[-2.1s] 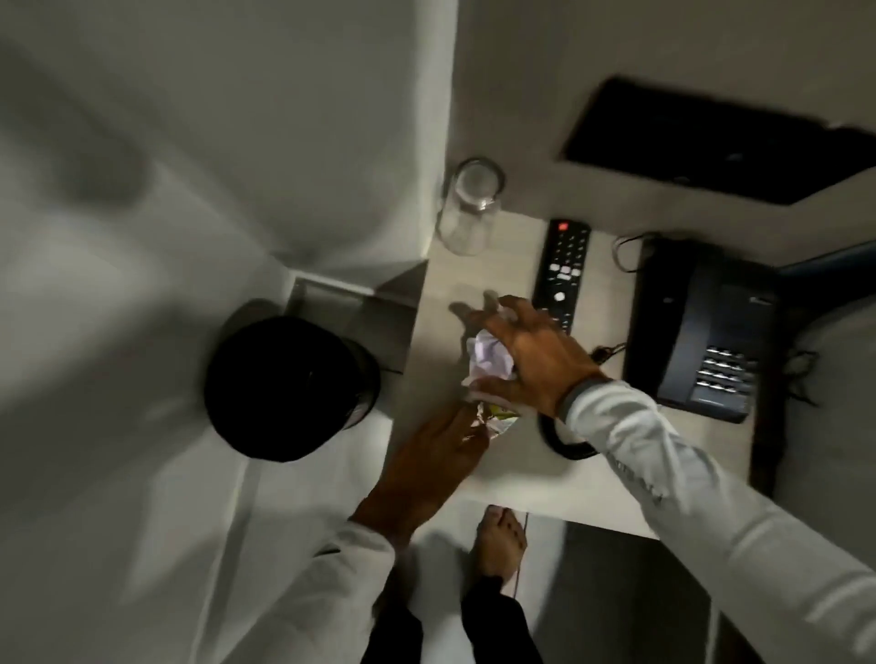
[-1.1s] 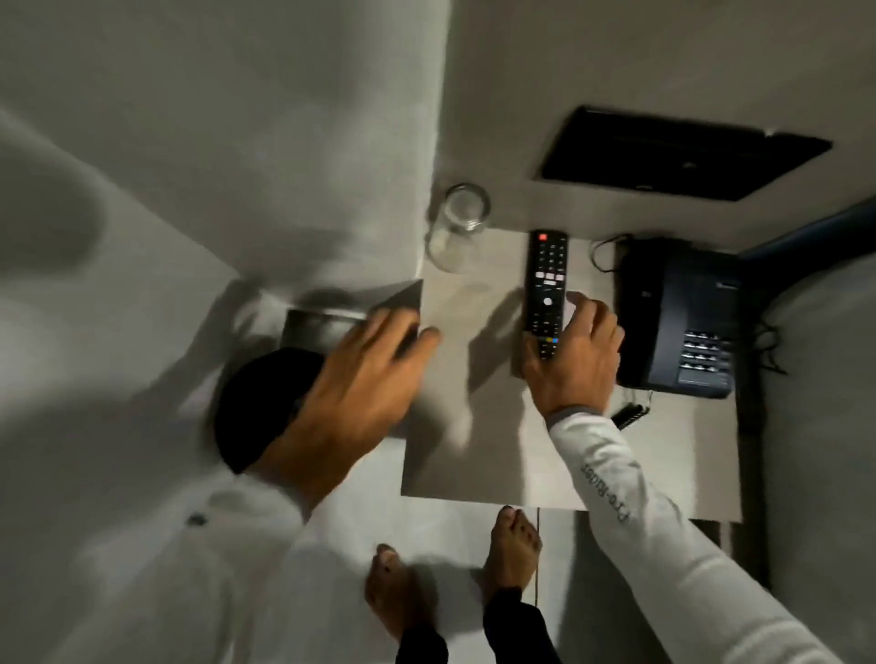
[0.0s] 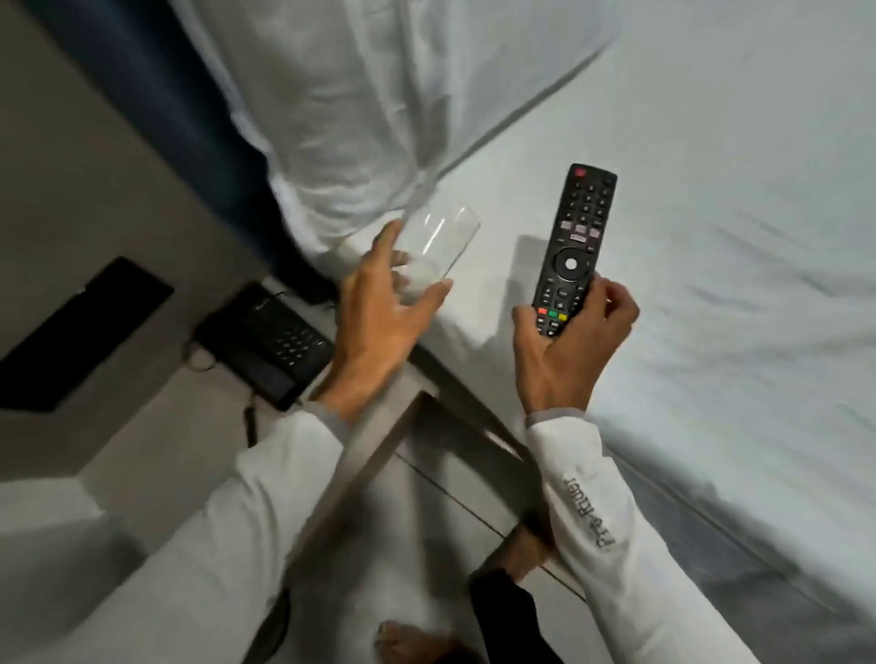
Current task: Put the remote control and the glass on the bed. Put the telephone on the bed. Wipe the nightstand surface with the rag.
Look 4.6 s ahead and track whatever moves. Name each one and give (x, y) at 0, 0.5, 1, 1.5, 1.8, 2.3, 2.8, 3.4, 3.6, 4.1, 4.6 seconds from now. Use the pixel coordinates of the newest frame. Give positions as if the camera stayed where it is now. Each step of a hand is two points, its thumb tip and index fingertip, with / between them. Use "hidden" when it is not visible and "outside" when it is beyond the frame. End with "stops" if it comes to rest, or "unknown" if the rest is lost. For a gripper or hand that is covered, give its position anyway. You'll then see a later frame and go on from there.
black remote control: (571, 263) (709, 322) (730, 346) (730, 346) (730, 346) (730, 346) (730, 346) hidden hidden hidden hidden
clear drinking glass: (434, 246) (645, 260) (639, 269) (639, 269) (639, 269) (639, 269) (639, 269) hidden hidden hidden hidden
black corded telephone: (264, 345) (264, 345) (264, 345) (258, 345) (294, 373) (460, 193) (537, 140) (378, 269) hidden hidden hidden
left hand: (451, 284)/(402, 222) (672, 279)/(619, 231) (292, 312)/(256, 292) (245, 356)/(251, 365) (279, 402)/(264, 385) (407, 229)/(402, 191) (482, 178)/(483, 142) (115, 519)/(13, 496) outside unknown
right hand: (524, 307)/(574, 275) (683, 332)/(746, 326) (376, 266)/(405, 227) (289, 340)/(309, 329) (332, 372)/(353, 364) (497, 253)/(513, 253) (502, 194)/(568, 171) (167, 435)/(165, 327) outside unknown

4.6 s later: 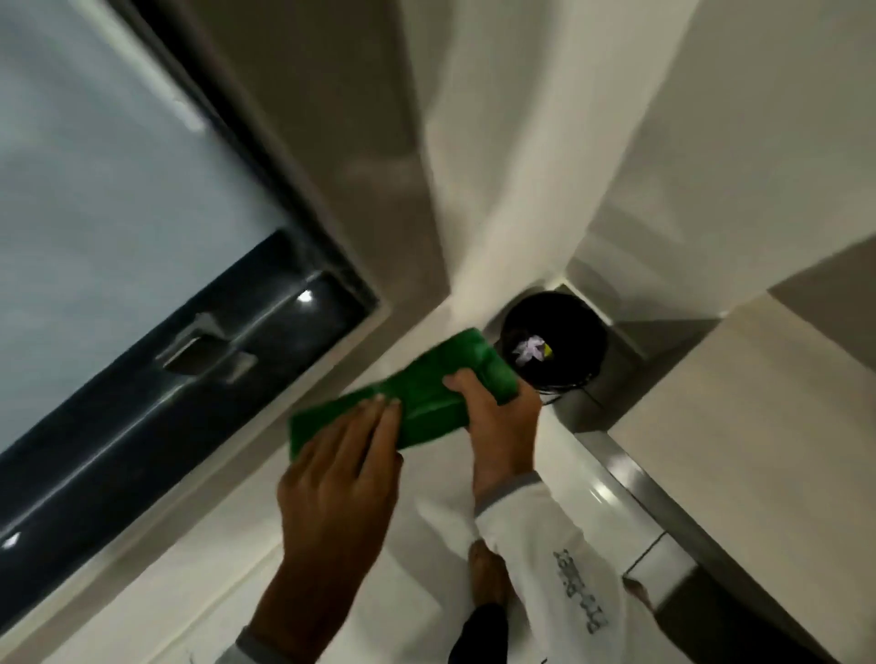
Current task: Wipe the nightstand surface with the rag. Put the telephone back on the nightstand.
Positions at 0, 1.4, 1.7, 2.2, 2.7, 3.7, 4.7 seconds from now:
green rag: (408, 397) outside outside (828, 366) (732, 463) (698, 393) hidden
left hand: (382, 453)/(380, 410) (792, 546)/(821, 534) (857, 416)/outside (734, 350)/(758, 340) (649, 433)/(677, 431) (616, 433)/(635, 422) outside
right hand: (444, 380)/(451, 367) (840, 563)/outside outside (791, 366)/(844, 386) (700, 481)/(759, 496) (696, 401)/(702, 352) outside

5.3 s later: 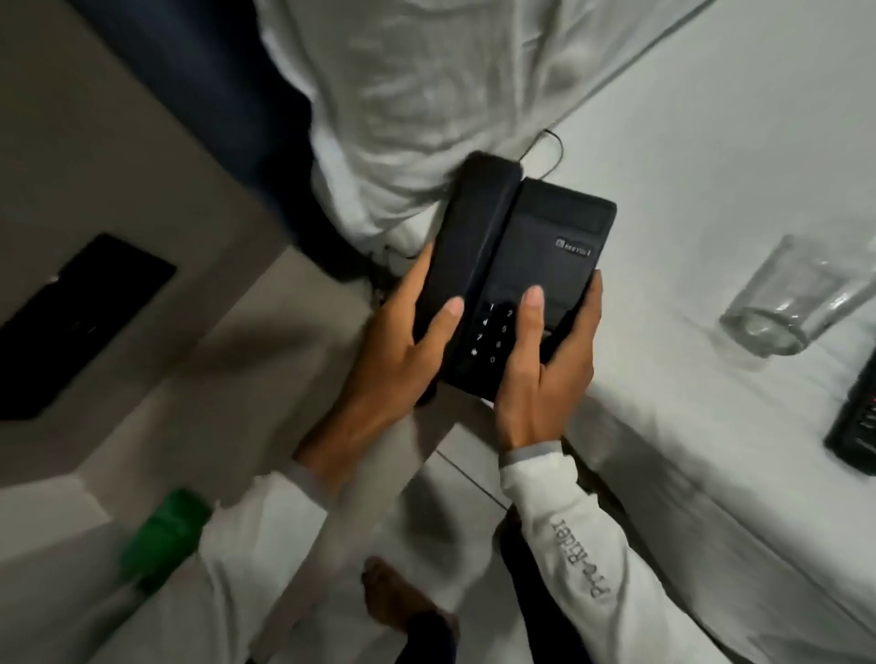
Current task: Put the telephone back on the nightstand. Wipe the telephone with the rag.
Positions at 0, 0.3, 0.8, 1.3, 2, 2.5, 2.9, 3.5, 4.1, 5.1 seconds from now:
black corded telephone: (513, 279) (310, 374) (323, 363) (344, 355) stops
green rag: (167, 538) (167, 538) (167, 538) (167, 538) (167, 538) (178, 599) (210, 520) (289, 387) (304, 392) (380, 371)
left hand: (453, 298)/(439, 240) (281, 415)/(234, 369) (310, 391)/(257, 381) (342, 393)/(293, 381) (161, 597)/(121, 594) (203, 587)/(165, 586) (198, 525)/(190, 508) (253, 413)/(232, 395) (307, 414)/(272, 384) (287, 406)/(253, 380)
right hand: (540, 292)/(596, 264) (325, 368)/(348, 320) (324, 350)/(336, 308) (344, 347)/(352, 296) (219, 512)/(198, 480) (171, 579)/(189, 563) (200, 495)/(218, 472) (271, 363)/(270, 313) (285, 382)/(263, 342) (383, 341)/(377, 297)

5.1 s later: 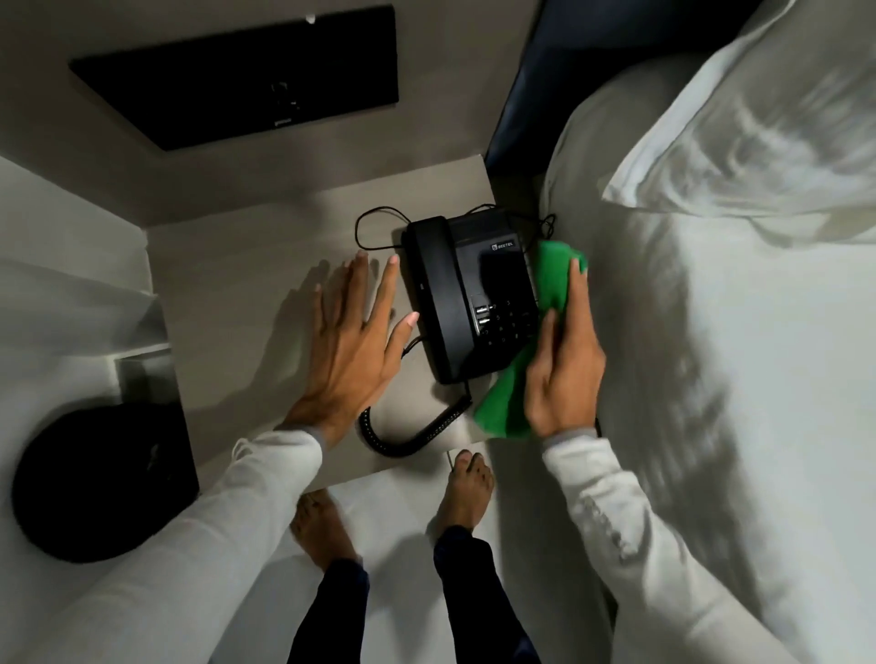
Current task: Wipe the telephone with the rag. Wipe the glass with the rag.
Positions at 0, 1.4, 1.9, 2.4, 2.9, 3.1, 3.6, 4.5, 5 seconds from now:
green rag: (534, 342) (522, 372) (520, 421) (281, 382) (195, 373) (187, 362) (198, 370) (337, 404) (563, 459)
left hand: (410, 310)/(387, 262) (441, 308)/(410, 243) (441, 315)/(410, 249) (250, 298)/(324, 322) (182, 336)/(209, 326) (200, 365)/(210, 352) (230, 402)/(171, 403) outside outside
right hand: (554, 316)/(579, 269) (498, 378)/(504, 326) (523, 433)/(520, 391) (277, 379)/(301, 328) (194, 305)/(244, 313) (178, 287)/(205, 297) (186, 307)/(220, 278) outside outside

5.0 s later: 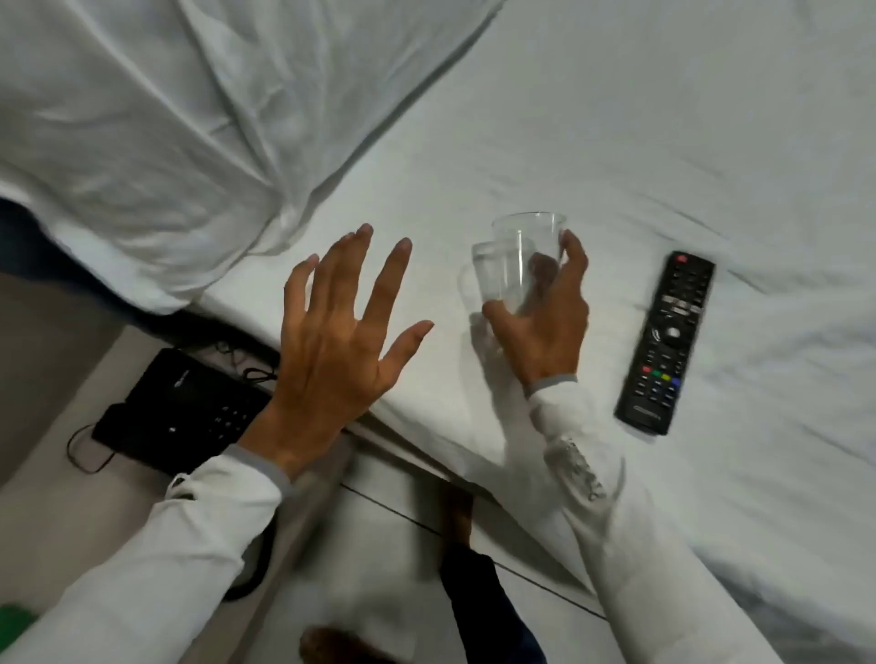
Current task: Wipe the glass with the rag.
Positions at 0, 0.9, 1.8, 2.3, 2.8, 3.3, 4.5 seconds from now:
clear drinking glass: (528, 263) (31, 641) (74, 641) outside outside outside outside
green rag: (14, 623) outside outside outside outside outside outside
left hand: (420, 308)/(389, 239) outside outside outside outside outside outside
right hand: (487, 301)/(557, 240) outside/(44, 618) (27, 629)/(75, 624) outside outside/(10, 644) outside outside

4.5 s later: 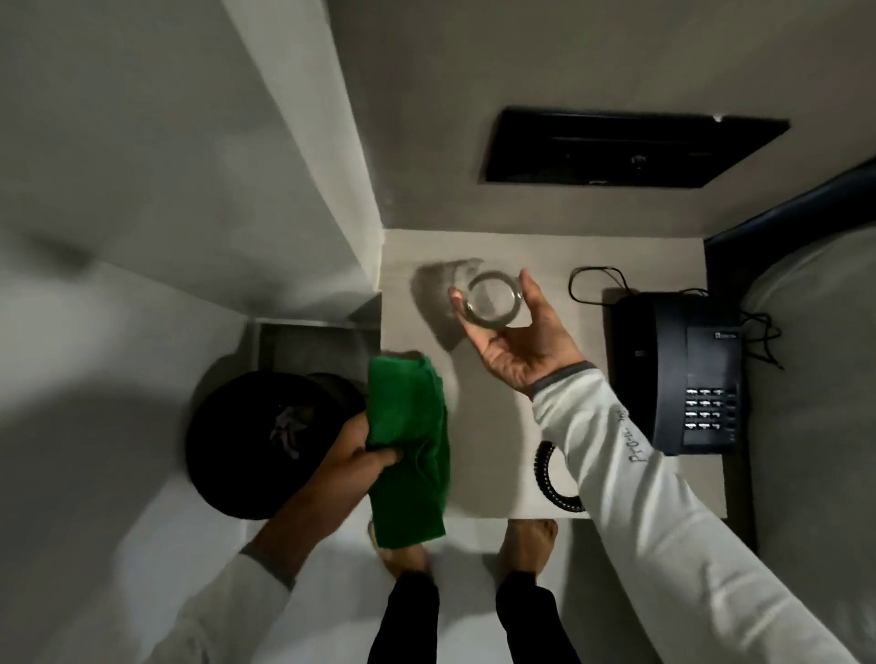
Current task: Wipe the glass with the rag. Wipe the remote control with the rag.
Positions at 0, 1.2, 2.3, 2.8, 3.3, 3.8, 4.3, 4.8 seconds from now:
black remote control: hidden hidden outside outside (548, 432) (508, 354) (500, 387) (560, 363)
clear drinking glass: (487, 293) (404, 236) stops
green rag: (408, 449) (494, 414) outside outside (527, 337) (513, 471) (516, 342) (581, 355)
left hand: (398, 457)/(405, 417) (490, 428)/(489, 387) outside outside (479, 379)/(563, 310) (422, 505)/(547, 456) (521, 383)/(551, 317) (549, 382)/(574, 339)
right hand: (513, 265)/(458, 299) (643, 316)/(724, 275) outside outside (562, 396)/(526, 379) (549, 347)/(500, 334) (504, 373)/(488, 360) (597, 356)/(564, 337)

